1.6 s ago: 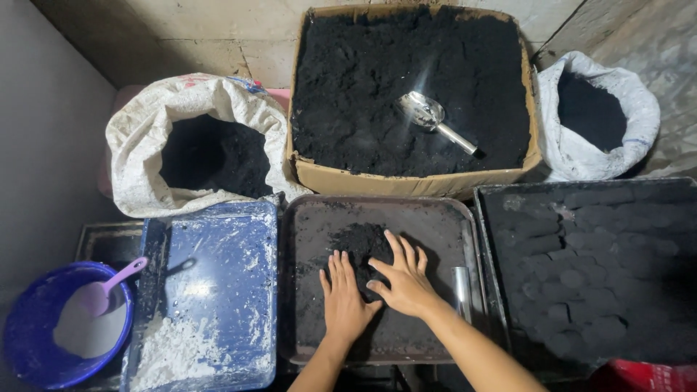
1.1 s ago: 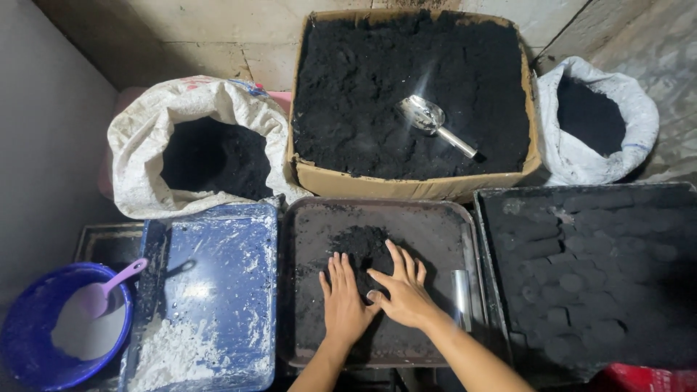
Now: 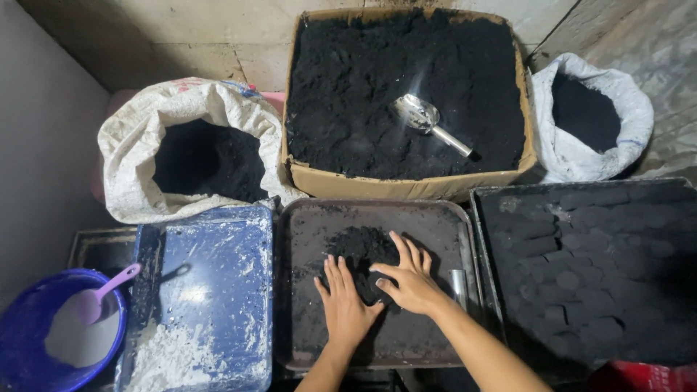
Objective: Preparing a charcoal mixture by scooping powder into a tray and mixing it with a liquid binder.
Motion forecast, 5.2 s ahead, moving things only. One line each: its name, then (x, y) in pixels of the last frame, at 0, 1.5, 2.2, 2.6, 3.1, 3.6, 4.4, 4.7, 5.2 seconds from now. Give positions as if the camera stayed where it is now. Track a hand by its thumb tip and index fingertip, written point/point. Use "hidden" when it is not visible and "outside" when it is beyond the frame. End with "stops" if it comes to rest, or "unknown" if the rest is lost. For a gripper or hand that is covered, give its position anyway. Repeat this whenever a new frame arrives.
left hand: (388, 297)/(341, 258) (385, 291)/(339, 258) (387, 300)/(340, 265) (353, 256)/(351, 230) (359, 274)/(343, 241) (374, 307)/(353, 238) (149, 386)/(139, 365) outside (4, 390)/(2, 391)
right hand: (375, 280)/(371, 271) (372, 289)/(366, 271) (390, 281)/(386, 257) (399, 264)/(406, 242) (410, 273)/(412, 251) (413, 315)/(413, 296) (389, 369)/(387, 348) (298, 365)/(290, 343) (87, 321)/(71, 302)

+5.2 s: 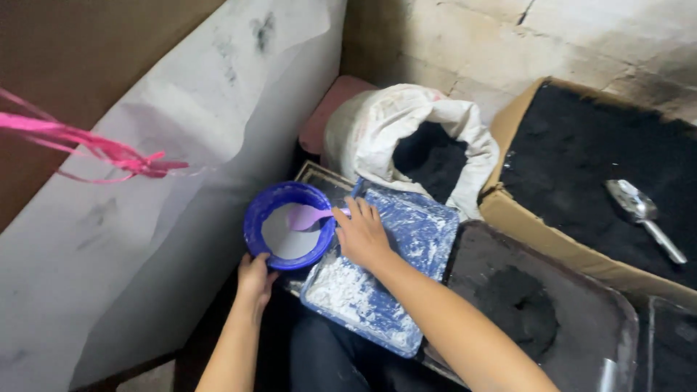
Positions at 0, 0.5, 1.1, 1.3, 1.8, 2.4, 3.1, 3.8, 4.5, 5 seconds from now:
blue plastic bowl: (289, 225) (317, 219) (476, 260) (504, 278) (562, 290) (526, 279) (556, 299) (552, 289) (555, 281) (582, 287)
purple plastic spoon: (319, 216) (346, 211) (522, 262) (563, 272) (561, 294) (569, 320) (577, 292) (627, 299) (553, 307) (623, 274)
left hand: (270, 248)/(254, 248) (292, 249)/(288, 238) (454, 281)/(446, 257) (482, 289)/(488, 281) (563, 268)/(552, 281) (514, 263)/(509, 277) (548, 285)/(538, 271) (552, 271)/(539, 271) (542, 260)/(539, 267) (598, 255)/(584, 275)
right hand: (340, 232)/(335, 214) (353, 220)/(358, 208) (549, 283)/(551, 274) (596, 304)/(593, 277) (607, 324)/(585, 282) (609, 348)/(588, 320) (613, 306)/(605, 294) (669, 321)/(654, 301) (598, 328)/(588, 310) (671, 301)/(660, 278)

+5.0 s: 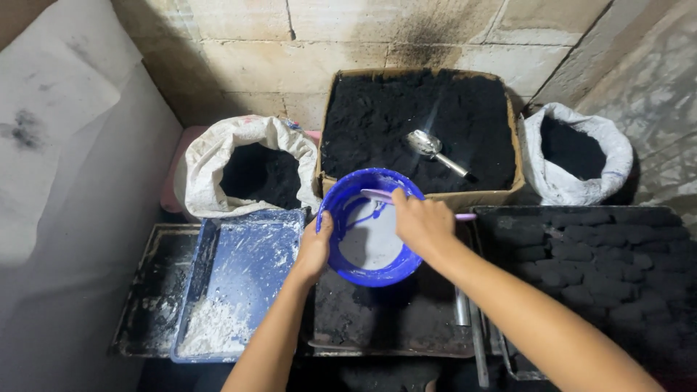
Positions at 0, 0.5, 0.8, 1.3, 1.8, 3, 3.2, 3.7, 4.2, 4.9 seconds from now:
blue plastic bowl: (372, 226) (375, 230) (376, 232) (375, 231) (367, 237) (370, 236) (368, 240) (381, 236) (364, 222) (370, 232)
purple plastic spoon: (401, 203) (389, 243) (409, 208) (414, 256) (384, 266) (407, 243) (401, 262) (405, 220) (391, 246) (393, 247)
left hand: (331, 201)/(346, 219) (336, 214)/(345, 221) (338, 212)/(345, 213) (333, 226)/(333, 217) (330, 237)/(327, 228) (327, 239)/(335, 232) (328, 241)/(334, 236) (338, 231)/(347, 228) (317, 219)/(330, 216) (326, 215)/(341, 221)
right hand: (407, 210)/(401, 196) (392, 248)/(386, 245) (417, 211)/(412, 206) (407, 261)/(411, 254) (376, 266)/(379, 265) (407, 253)/(403, 241) (399, 275)/(395, 261) (406, 231)/(406, 212) (382, 246)/(374, 239) (381, 249)/(364, 240)

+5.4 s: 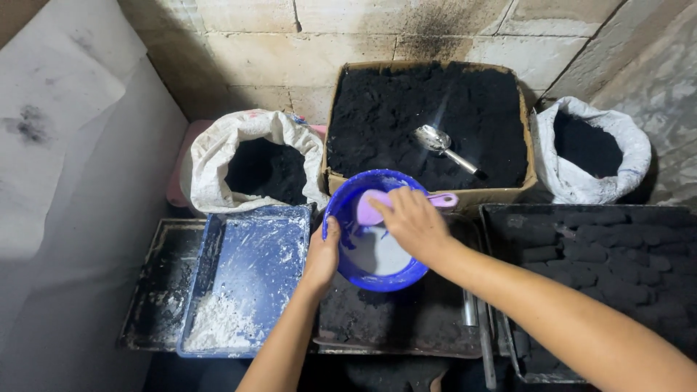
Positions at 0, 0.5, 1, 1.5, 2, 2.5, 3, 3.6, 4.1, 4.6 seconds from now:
blue plastic bowl: (378, 231) (376, 220) (384, 217) (379, 207) (385, 207) (386, 217) (388, 223) (387, 225) (390, 226) (384, 206)
purple plastic spoon: (396, 205) (417, 249) (424, 203) (421, 232) (415, 229) (430, 209) (425, 212) (426, 208) (420, 219) (429, 211)
left hand: (338, 210)/(352, 218) (333, 217)/(335, 209) (338, 212)/(346, 210) (336, 208)/(339, 202) (338, 212)/(341, 202) (343, 217)/(344, 208) (345, 220)/(349, 216) (346, 216)/(355, 218) (347, 219)/(353, 214) (346, 199)/(345, 185)
right hand: (388, 208)/(374, 199) (416, 259)/(411, 236) (429, 220)/(417, 190) (422, 250)/(413, 223) (418, 240)/(408, 214) (430, 232)/(423, 202) (425, 229)/(415, 201) (431, 225)/(416, 199) (426, 236)/(410, 210) (431, 221)/(418, 204)

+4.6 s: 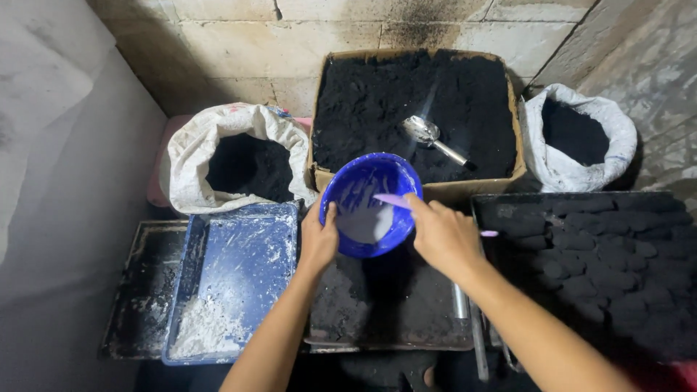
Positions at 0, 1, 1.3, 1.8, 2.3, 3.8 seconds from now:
blue plastic bowl: (370, 205) (374, 211) (374, 212) (380, 212) (383, 211) (391, 212)
purple plastic spoon: (417, 208) (434, 209) (434, 211) (431, 217) stops
left hand: (330, 199)/(328, 184) (341, 210)/(339, 182) (341, 209)/(339, 181) (344, 210)/(343, 181) (349, 212)/(349, 181) (359, 221)/(356, 185)
right hand: (419, 219)/(406, 202) (432, 216)/(425, 201) (431, 218)/(422, 203) (431, 223)/(421, 208) (432, 222)/(421, 207) (438, 227)/(436, 232)

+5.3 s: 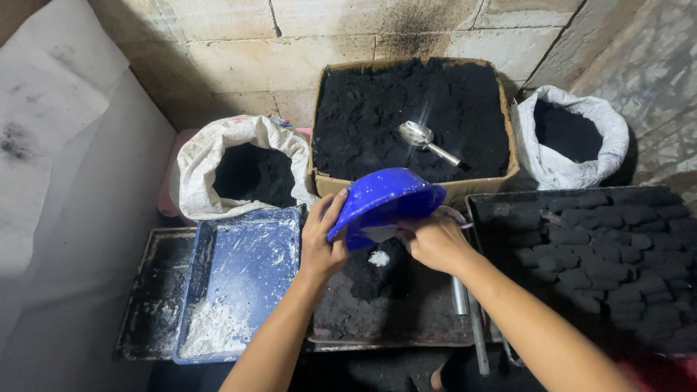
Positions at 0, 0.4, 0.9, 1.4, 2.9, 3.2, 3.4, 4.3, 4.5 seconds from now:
purple plastic spoon: (424, 225) (426, 214) (398, 229) (431, 216) (412, 230) (419, 234) (423, 221) (426, 204) (416, 213)
left hand: (341, 219)/(346, 189) (335, 215)/(331, 185) (339, 211)/(336, 181) (337, 220)/(333, 191) (343, 222)/(345, 192) (338, 224)/(340, 195) (339, 225)/(340, 196) (342, 225)/(337, 192) (346, 220)/(343, 188)
right hand: (406, 236)/(404, 233) (427, 220)/(425, 221) (396, 241)/(395, 245) (426, 231)/(426, 217) (406, 241)/(406, 244) (420, 245)/(421, 246) (423, 235)/(425, 236) (425, 208)/(430, 217) (423, 226)/(425, 235)

